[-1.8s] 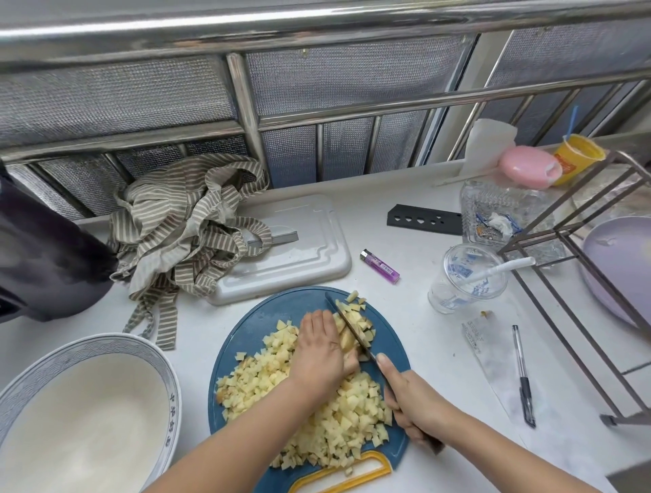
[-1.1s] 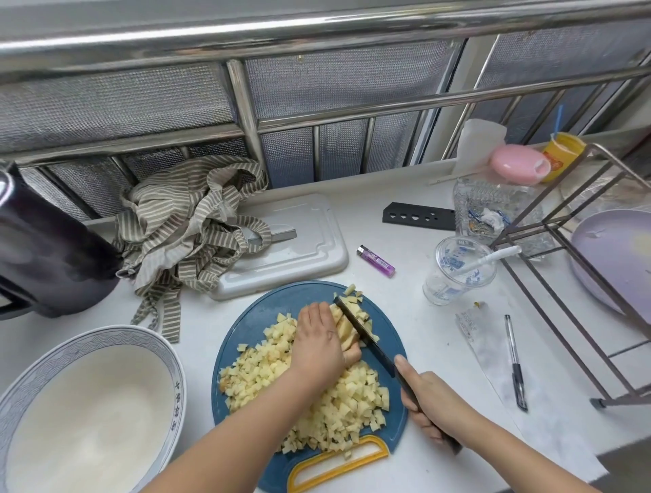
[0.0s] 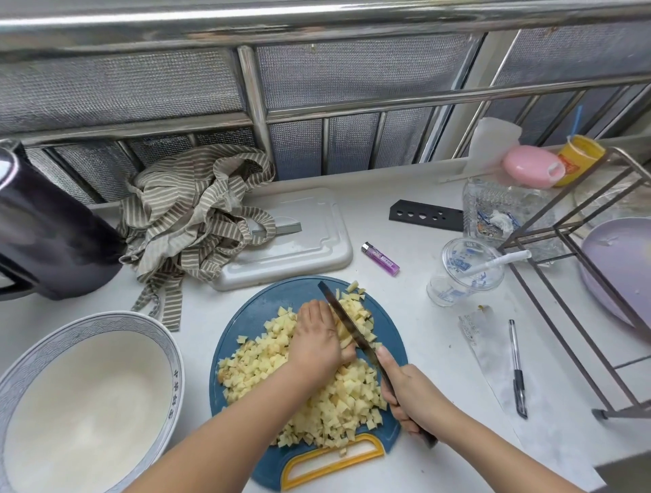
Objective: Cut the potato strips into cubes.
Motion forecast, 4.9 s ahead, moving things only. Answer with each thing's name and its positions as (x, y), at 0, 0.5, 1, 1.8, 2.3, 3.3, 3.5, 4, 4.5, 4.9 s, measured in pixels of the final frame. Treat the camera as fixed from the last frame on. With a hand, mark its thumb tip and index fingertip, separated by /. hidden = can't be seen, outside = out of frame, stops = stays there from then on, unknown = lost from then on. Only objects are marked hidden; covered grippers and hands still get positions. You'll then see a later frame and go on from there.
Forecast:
black kitchen knife: (369, 354) (361, 344) (368, 345) (366, 346) (361, 345) (350, 337) (350, 338) (359, 335) stops
bunch of potato strips: (341, 325) (342, 327) (341, 324) (336, 327) stops
left hand: (358, 338)/(323, 299) (358, 337)/(313, 296) (358, 331)/(310, 296) (352, 337)/(302, 295) (345, 333)/(301, 299) (340, 331)/(304, 300) stops
right hand: (373, 346)/(399, 390) (366, 336)/(393, 386) (372, 335)/(403, 375) (373, 342)/(410, 382) (369, 344)/(403, 388) (356, 336)/(391, 380) (356, 336)/(393, 378) (357, 322)/(394, 362) (354, 324)/(389, 368) (355, 319)/(390, 361)

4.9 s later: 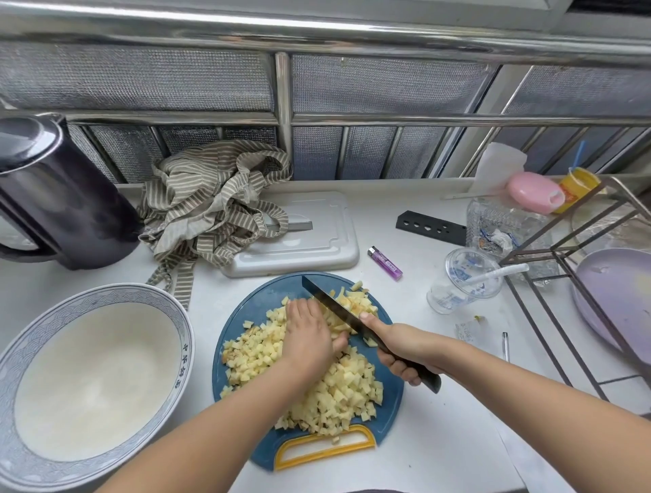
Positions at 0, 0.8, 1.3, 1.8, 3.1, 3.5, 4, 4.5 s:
black kitchen knife: (361, 327) (345, 327) (355, 329) (364, 335) (345, 328) (343, 328) (357, 332) (348, 334)
bunch of potato strips: (335, 322) (331, 324) (331, 323) (332, 322) (324, 323) (325, 325) (324, 322) (319, 321)
left hand: (345, 325)/(310, 296) (341, 324)/(316, 307) (343, 330)/(314, 305) (346, 322)/(311, 299) (335, 327)/(314, 304) (338, 329)/(312, 303) (336, 324)/(310, 301) (330, 320)/(316, 314)
right hand: (359, 313)/(390, 354) (344, 318)/(372, 362) (356, 316)/(381, 359) (365, 326)/(393, 367) (344, 316)/(376, 355) (341, 317)/(371, 355) (358, 326)/(389, 365) (350, 324)/(379, 367)

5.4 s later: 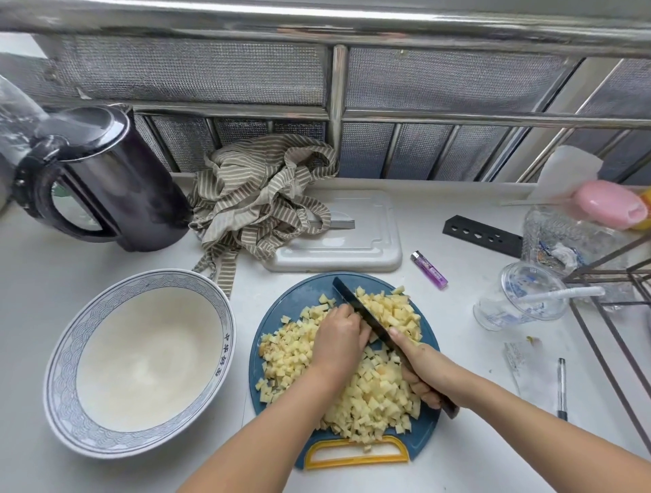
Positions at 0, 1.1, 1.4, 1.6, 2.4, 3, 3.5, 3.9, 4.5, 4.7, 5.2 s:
black kitchen knife: (384, 336) (396, 353) (388, 347) (383, 348) (386, 346) (391, 352) (385, 353) (403, 365) (393, 352) stops
left hand: (372, 321)/(364, 320) (365, 330)/(351, 319) (367, 327)/(357, 317) (366, 326)/(358, 317) (350, 317)/(350, 318) (330, 318)/(332, 320) (361, 327)/(340, 310) (367, 327)/(344, 309) (361, 326)/(347, 321) stops
right hand: (387, 327)/(417, 368) (399, 344)/(432, 392) (391, 338)/(424, 388) (386, 342)/(412, 388) (389, 332)/(415, 383) (392, 334)/(405, 377) (387, 343)/(403, 386) (406, 358)/(438, 403) (394, 342)/(430, 388) (397, 341)/(435, 384) (392, 342)/(428, 384)

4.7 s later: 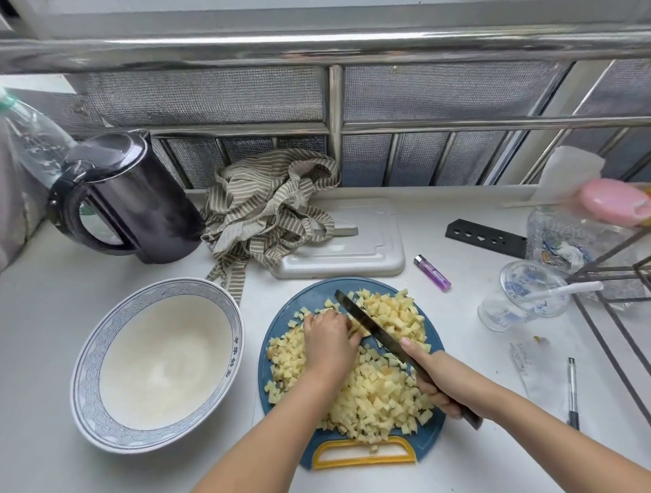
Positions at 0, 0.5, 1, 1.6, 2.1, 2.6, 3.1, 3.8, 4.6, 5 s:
black kitchen knife: (394, 348) (394, 351) (386, 347) (400, 354) (392, 357) (392, 359) (399, 364) (411, 366) (435, 358) (475, 345)
left hand: (364, 325)/(352, 324) (363, 326)/(355, 324) (364, 325)/(354, 324) (358, 325)/(350, 326) (353, 324)/(351, 324) (355, 324)/(348, 325) (354, 330)/(350, 327) (344, 311)/(373, 274) (351, 363)/(338, 311) (332, 323)/(328, 326)
right hand: (398, 340)/(436, 382) (394, 342)/(429, 382) (386, 338)/(417, 383) (401, 344)/(438, 387) (393, 347)/(429, 393) (399, 353)/(430, 400) (400, 352)/(439, 408) (411, 389)/(443, 388) (464, 371)/(488, 381) (484, 380)/(513, 398)

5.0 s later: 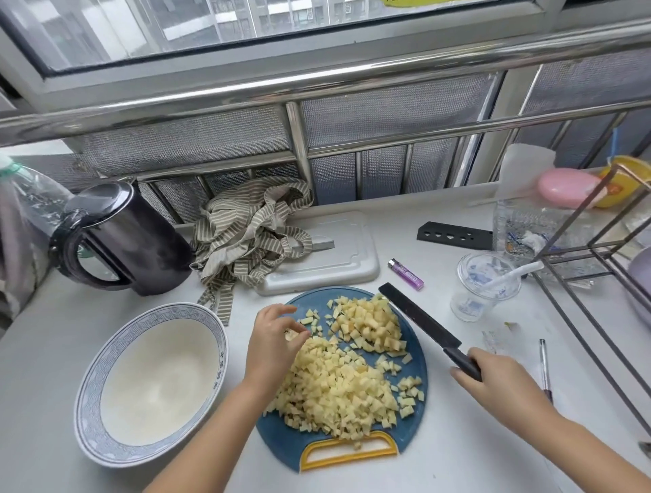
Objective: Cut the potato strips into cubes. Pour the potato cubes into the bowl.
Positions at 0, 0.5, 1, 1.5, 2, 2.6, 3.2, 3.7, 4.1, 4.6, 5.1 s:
black kitchen knife: (439, 334) (424, 333) (389, 348) (415, 336) (422, 316) (423, 311) (386, 253) (260, 282) (165, 391) (144, 425) (183, 394)
round blue cutting board with yellow handle: (340, 374) (340, 374) (340, 374) (340, 374) (339, 369) (352, 384) (293, 341) (135, 368) (57, 407) (43, 407) (49, 412)
pile of potato cubes: (340, 371) (340, 371) (333, 367) (333, 367) (335, 366) (345, 383) (281, 340) (119, 366) (28, 408) (17, 404) (24, 412)
left hand: (308, 329)/(304, 332) (283, 356)/(254, 339) (271, 364)/(248, 352) (260, 377)/(248, 361) (246, 370)/(250, 394) (253, 393)/(281, 415) (166, 366)/(208, 371) outside/(43, 417) outside outside outside
right hand: (451, 366)/(477, 379) (430, 341)/(445, 370) (394, 356)/(406, 380) (417, 351)/(439, 374) (423, 337)/(425, 352) (430, 329)/(429, 341) (387, 267)/(387, 278) (272, 276)/(296, 308) (182, 376)/(229, 379) (149, 415)/(208, 404) (192, 381)/(238, 383)

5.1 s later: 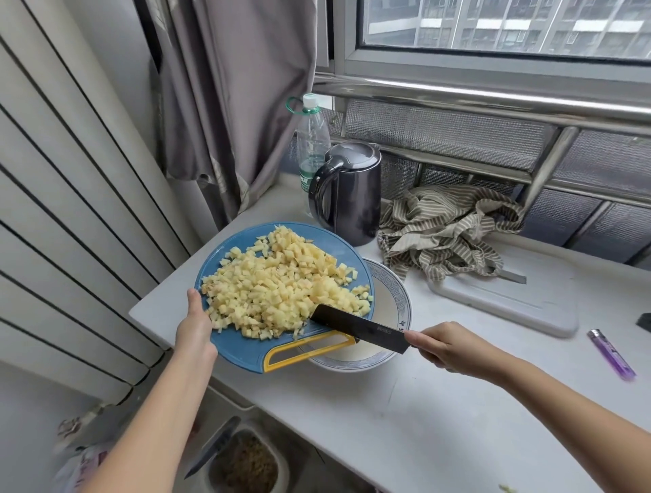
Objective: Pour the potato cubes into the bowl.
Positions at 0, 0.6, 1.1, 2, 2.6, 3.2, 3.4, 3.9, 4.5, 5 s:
black kitchen knife: (388, 338) (410, 329) (385, 336) (375, 348) (407, 335) (357, 359) (349, 354) (379, 343) (412, 316) (396, 361)
round blue cutting board with yellow handle: (285, 294) (268, 305) (272, 305) (282, 307) (273, 312) (271, 306) (279, 308) (278, 314) (277, 298) (273, 294)
pile of potato cubes: (279, 285) (260, 295) (264, 294) (275, 295) (264, 298) (262, 292) (268, 293) (265, 297) (258, 284) (255, 281)
left hand: (195, 284)/(218, 301) (175, 297)/(196, 308) (179, 298)/(205, 310) (188, 299)/(213, 314) (181, 302)/(205, 318) (178, 299)/(203, 313) (185, 297)/(210, 312) (185, 304)/(211, 318) (189, 292)/(212, 306) (185, 296)/(212, 310)
right hand: (403, 333)/(437, 357) (423, 326)/(455, 356) (404, 334)/(438, 364) (390, 344)/(424, 374) (421, 331)/(451, 368) (374, 355)/(407, 384) (366, 352)/(399, 383) (394, 339)/(419, 379) (425, 316)/(444, 357) (411, 356)/(446, 388)

